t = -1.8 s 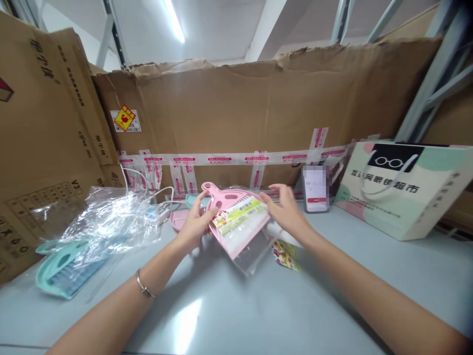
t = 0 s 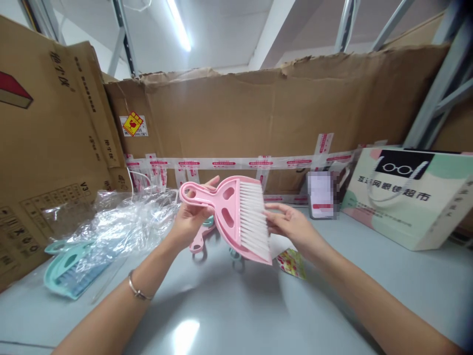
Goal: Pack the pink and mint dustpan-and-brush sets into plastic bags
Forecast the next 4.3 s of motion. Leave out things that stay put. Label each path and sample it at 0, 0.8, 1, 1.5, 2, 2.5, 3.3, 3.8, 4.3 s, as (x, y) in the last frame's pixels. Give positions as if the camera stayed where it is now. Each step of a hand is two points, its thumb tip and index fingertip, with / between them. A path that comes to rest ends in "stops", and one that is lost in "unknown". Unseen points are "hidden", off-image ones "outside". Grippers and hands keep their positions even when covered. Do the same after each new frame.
pink dustpan: (238, 219) (212, 208) (208, 206) (202, 207) (195, 196) (237, 293) (258, 250) (257, 248) (259, 251)
pink brush with white bristles: (234, 213) (249, 218) (250, 218) (253, 217) (253, 217) (253, 217) hidden hidden hidden
left hand: (218, 208)/(221, 192) (210, 211)/(208, 212) (215, 227)/(210, 217) (192, 222)/(194, 220) (159, 183)/(152, 178) (212, 211)/(217, 213) (235, 235)/(240, 234) stops
right hand: (266, 210)/(268, 205) (259, 225)/(245, 224) (267, 230)/(247, 222) (271, 224)/(259, 212) (282, 207)/(273, 199) (243, 257)/(235, 249) (268, 231)/(260, 221) (273, 225)/(265, 226) (272, 219)/(269, 222)

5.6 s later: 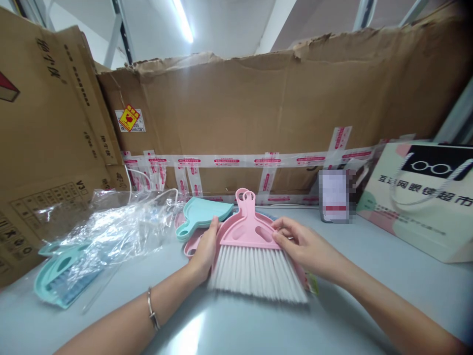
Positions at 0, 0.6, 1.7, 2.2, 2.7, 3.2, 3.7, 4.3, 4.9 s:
pink dustpan: (255, 256) (262, 257) (270, 278) (273, 280) (267, 292) (262, 302) (255, 281) (239, 258) (239, 259)
pink brush with white bristles: (251, 245) (257, 243) (267, 263) (269, 265) (262, 276) (257, 283) (252, 268) (237, 247) (237, 249)
left hand: (218, 218)/(235, 227) (245, 237)/(245, 230) (248, 241)/(254, 232) (249, 243)/(255, 236) (247, 239)/(244, 258) (247, 239)/(236, 259) (246, 246)/(243, 244) (232, 227)/(232, 230) (231, 229)/(231, 234)
right hand: (271, 233)/(271, 236) (276, 225)/(272, 228) (263, 225)/(254, 225) (261, 225)/(258, 232) (252, 234)/(247, 236) (249, 236)/(246, 248) (279, 218)/(275, 219) (303, 264)/(282, 253) unknown

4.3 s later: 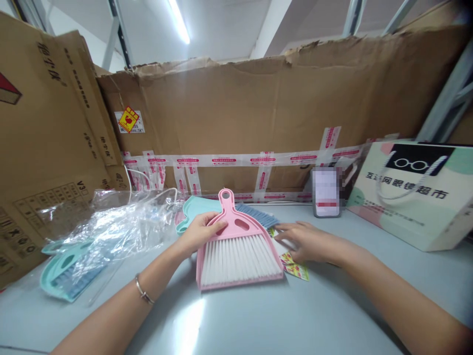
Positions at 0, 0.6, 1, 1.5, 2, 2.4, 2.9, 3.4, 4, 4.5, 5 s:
pink dustpan: (236, 250) (236, 251) (235, 250) (236, 243) (236, 227) (233, 225) (242, 227) (244, 225) (256, 222) (251, 232) (250, 242)
pink brush with white bristles: (234, 240) (235, 241) (233, 240) (233, 234) (233, 217) (229, 216) (236, 217) (238, 215) (250, 213) (243, 221) (242, 228)
yellow-green label card: hidden hidden (307, 235) (326, 186) (254, 233) (261, 226) (257, 230) (254, 226) (271, 224) (266, 232) (259, 237)
clear plastic bag: hidden hidden hidden hidden hidden hidden hidden hidden (143, 210) (185, 194) (227, 198)
left hand: (230, 222)/(230, 225) (229, 223)/(229, 228) (229, 223)/(230, 226) (227, 217)/(226, 221) (219, 205)/(229, 207) (227, 211)/(228, 206) (244, 230)/(229, 204) (242, 230)/(231, 206) (174, 201)/(164, 196) (172, 192)/(173, 194) (223, 215)/(225, 219)

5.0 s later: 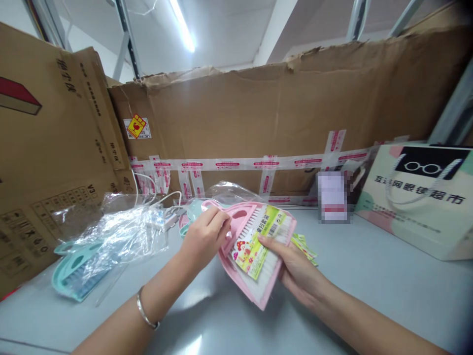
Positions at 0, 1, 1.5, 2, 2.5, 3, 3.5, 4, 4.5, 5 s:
pink dustpan: (253, 247) (254, 241) (250, 245) (257, 231) (271, 224) (267, 225) (257, 217) (246, 210) (252, 206) (253, 201)
pink brush with white bristles: (245, 232) (246, 230) (243, 239) (249, 223) (263, 212) (260, 218) (252, 211) (244, 203) (250, 198) (251, 193)
yellow-green label card: (261, 242) (255, 259) (263, 279) (270, 240) (275, 232) (273, 231) (260, 223) (247, 214) (252, 213) (253, 214)
clear plastic bag: (229, 202) (240, 211) (237, 216) (253, 213) (265, 207) (271, 223) (260, 217) (248, 212) (253, 208) (253, 203)
left hand: (225, 219)/(227, 223) (239, 234)/(241, 237) (233, 227)/(236, 229) (260, 262)/(261, 261) (216, 208)/(223, 211) (253, 239)/(263, 244) unknown
right hand: (257, 234)/(255, 222) (252, 248)/(253, 226) (254, 264)/(244, 234) (259, 240)/(260, 224) (273, 229)/(279, 214) (267, 229)/(267, 219) (286, 231)/(285, 212) (283, 222)/(277, 225) (292, 221)/(288, 221) (290, 218)/(291, 205)

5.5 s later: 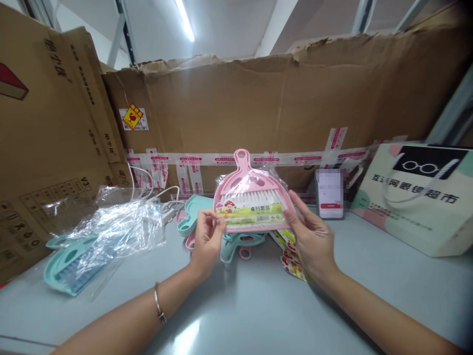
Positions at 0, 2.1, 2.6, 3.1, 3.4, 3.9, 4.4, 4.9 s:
pink dustpan: (251, 200) hidden hidden (418, 271) stops
pink brush with white bristles: (248, 192) hidden hidden (402, 258) stops
yellow-green label card: (250, 215) hidden hidden (444, 293) stops
clear plastic bag: (251, 202) hidden hidden (422, 276) stops
mint dustpan: (197, 208) (197, 208) (197, 208) (206, 208) (204, 203) (280, 240) (279, 269) (263, 263)
left hand: (225, 219)/(217, 220) (230, 221)/(231, 216) (221, 229)/(231, 220) (212, 218)/(215, 220) (202, 214)/(208, 214) (227, 236)/(230, 253) (232, 230)/(243, 226) (242, 231)/(246, 222)

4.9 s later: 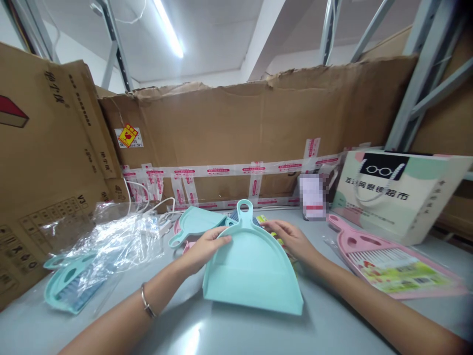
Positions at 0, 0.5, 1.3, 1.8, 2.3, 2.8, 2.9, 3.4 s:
mint dustpan: (251, 264) (245, 268) (236, 261) (239, 261) (242, 270) (245, 275) stops
mint brush with blue bristles: hidden hidden (252, 214) (235, 248) (240, 258) (242, 263) stops
left hand: (235, 238)/(238, 229) (227, 240)/(231, 233) (217, 229)/(221, 228) (222, 235)/(227, 231) (227, 239)/(230, 241) (230, 244)/(235, 247) stops
right hand: (269, 223)/(259, 227) (256, 240)/(244, 236) (273, 215)/(267, 215) (255, 240)/(260, 243) (242, 233)/(235, 229) (238, 230)/(235, 239) stops

